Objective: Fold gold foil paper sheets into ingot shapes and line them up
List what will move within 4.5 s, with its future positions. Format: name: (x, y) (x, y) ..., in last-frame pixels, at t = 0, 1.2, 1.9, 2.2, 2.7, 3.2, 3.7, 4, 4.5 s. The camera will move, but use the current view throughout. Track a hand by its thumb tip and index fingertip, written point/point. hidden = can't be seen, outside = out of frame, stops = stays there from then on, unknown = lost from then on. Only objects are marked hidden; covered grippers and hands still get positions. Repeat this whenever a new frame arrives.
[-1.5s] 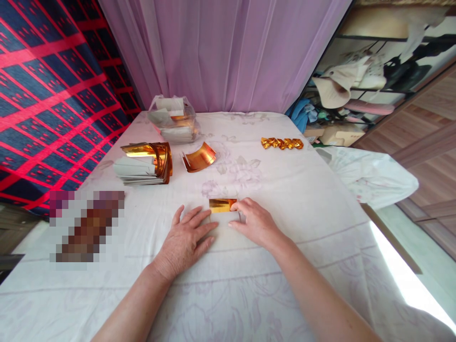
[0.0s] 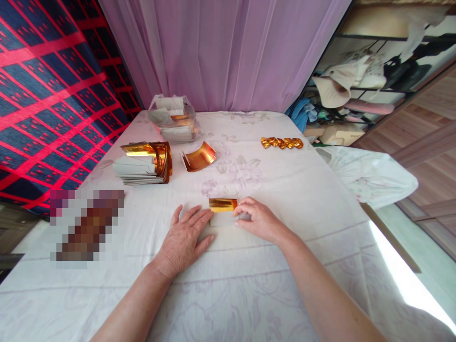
right hand: (238, 222)/(233, 217) (239, 223)/(235, 219) (240, 233)/(236, 226) (238, 224)/(232, 220) (239, 226)/(231, 218) (243, 227)/(234, 221) (241, 227)/(233, 217) (239, 226)/(234, 222) (237, 212)/(236, 214)

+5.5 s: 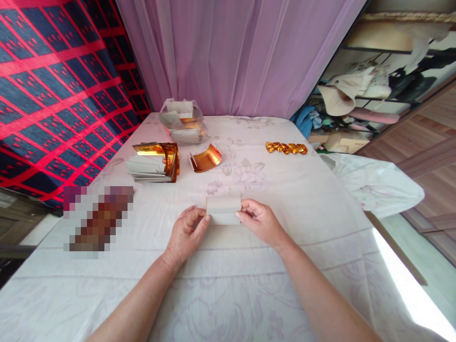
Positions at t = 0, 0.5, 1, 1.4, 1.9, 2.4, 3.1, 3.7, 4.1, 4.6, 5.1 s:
gold foil paper sheet: (224, 210) (220, 212) (220, 228) (224, 239) (222, 233) (220, 212) (227, 217) (229, 221) stops
left hand: (208, 217)/(208, 222) (206, 211)/(203, 214) (208, 221)/(209, 221) (219, 231)/(217, 226) (218, 234)/(216, 215) (212, 216)/(209, 212) (211, 224)/(215, 212) (228, 245)/(229, 226) (228, 244)/(228, 225) stops
right hand: (236, 215)/(240, 215) (228, 225)/(224, 213) (233, 219)/(227, 202) (228, 226)/(226, 229) (226, 230)/(230, 238) (237, 209)/(238, 215) (243, 217)/(242, 221) (239, 212)/(232, 211) (237, 216)/(231, 216) (245, 217)/(233, 216) (250, 229)/(237, 223)

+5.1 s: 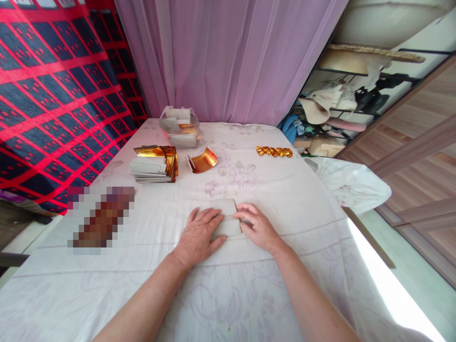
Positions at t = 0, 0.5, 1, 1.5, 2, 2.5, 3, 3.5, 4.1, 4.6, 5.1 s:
left hand: (223, 238)/(225, 218) (224, 240)/(224, 217) (224, 237)/(225, 220) (217, 225)/(218, 226) (212, 219)/(219, 205) (227, 236)/(233, 223) stops
right hand: (245, 223)/(232, 218) (244, 223)/(230, 220) (240, 226)/(229, 222) (237, 221)/(232, 224) (236, 216)/(236, 224) (236, 216)/(235, 223) (237, 215)/(234, 209) (237, 216)/(235, 216) (237, 216)/(233, 217) (234, 218)/(233, 216) (240, 220)/(233, 217)

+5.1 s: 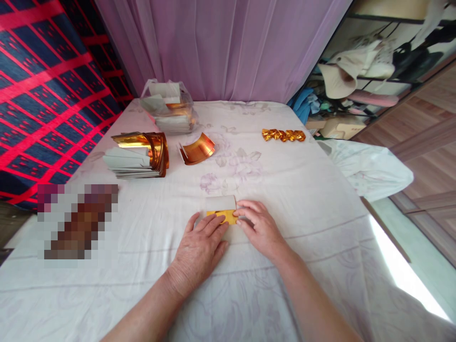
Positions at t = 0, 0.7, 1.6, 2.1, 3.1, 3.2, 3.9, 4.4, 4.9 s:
left hand: (226, 240)/(230, 225) (226, 242)/(229, 226) (210, 228)/(212, 232) (209, 225)/(209, 226) (207, 220)/(212, 217) (207, 220)/(212, 217) (206, 222)/(212, 220) (207, 221)/(212, 219) (221, 237)/(226, 222)
right hand: (241, 219)/(233, 216) (237, 218)/(233, 216) (237, 218)/(233, 216) (237, 218)/(228, 212) (238, 225)/(245, 202) (231, 229)/(236, 202) (230, 241)/(229, 214) (226, 240)/(228, 213) (226, 238)/(231, 211)

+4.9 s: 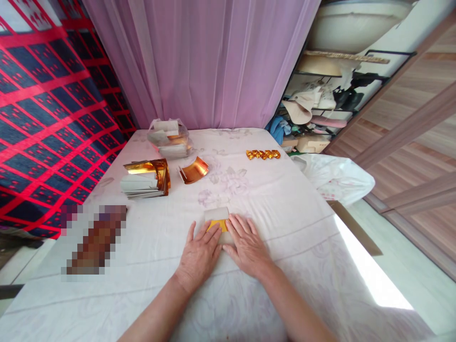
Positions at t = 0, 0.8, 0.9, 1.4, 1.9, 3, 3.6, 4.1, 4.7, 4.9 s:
gold foil paper sheet: (217, 220) (214, 225) (211, 225) stops
left hand: (219, 244)/(222, 231) (214, 254)/(218, 237) (212, 256)/(216, 238) (213, 259)/(215, 240) (215, 257)/(218, 240) (201, 252)/(206, 242) (203, 253)/(209, 245) (204, 253)/(210, 246) (203, 252)/(209, 242) (203, 252)/(209, 242)
right hand: (224, 245)/(226, 222) (226, 249)/(221, 227) (220, 259)/(213, 235) (221, 258)/(217, 237) (222, 257)/(218, 237) (223, 256)/(218, 238) (225, 243)/(219, 233) (220, 245)/(213, 238) (213, 245)/(209, 242) (214, 243)/(210, 242)

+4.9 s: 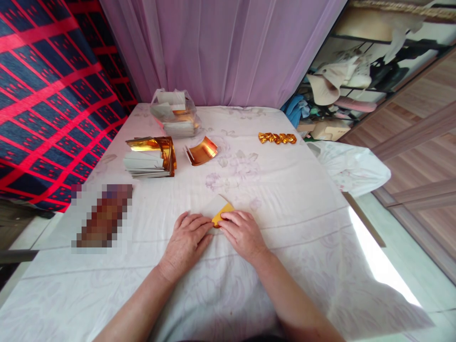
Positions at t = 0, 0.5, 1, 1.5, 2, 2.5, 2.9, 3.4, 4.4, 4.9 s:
right hand: (220, 226)/(216, 225) (224, 221)/(222, 225) (224, 219)/(223, 223) (224, 218)/(224, 222) (223, 217)/(224, 223) (224, 217)/(225, 223) (224, 217)/(225, 223) (223, 217)/(224, 222) (221, 220)/(223, 222) (229, 220)/(225, 220)

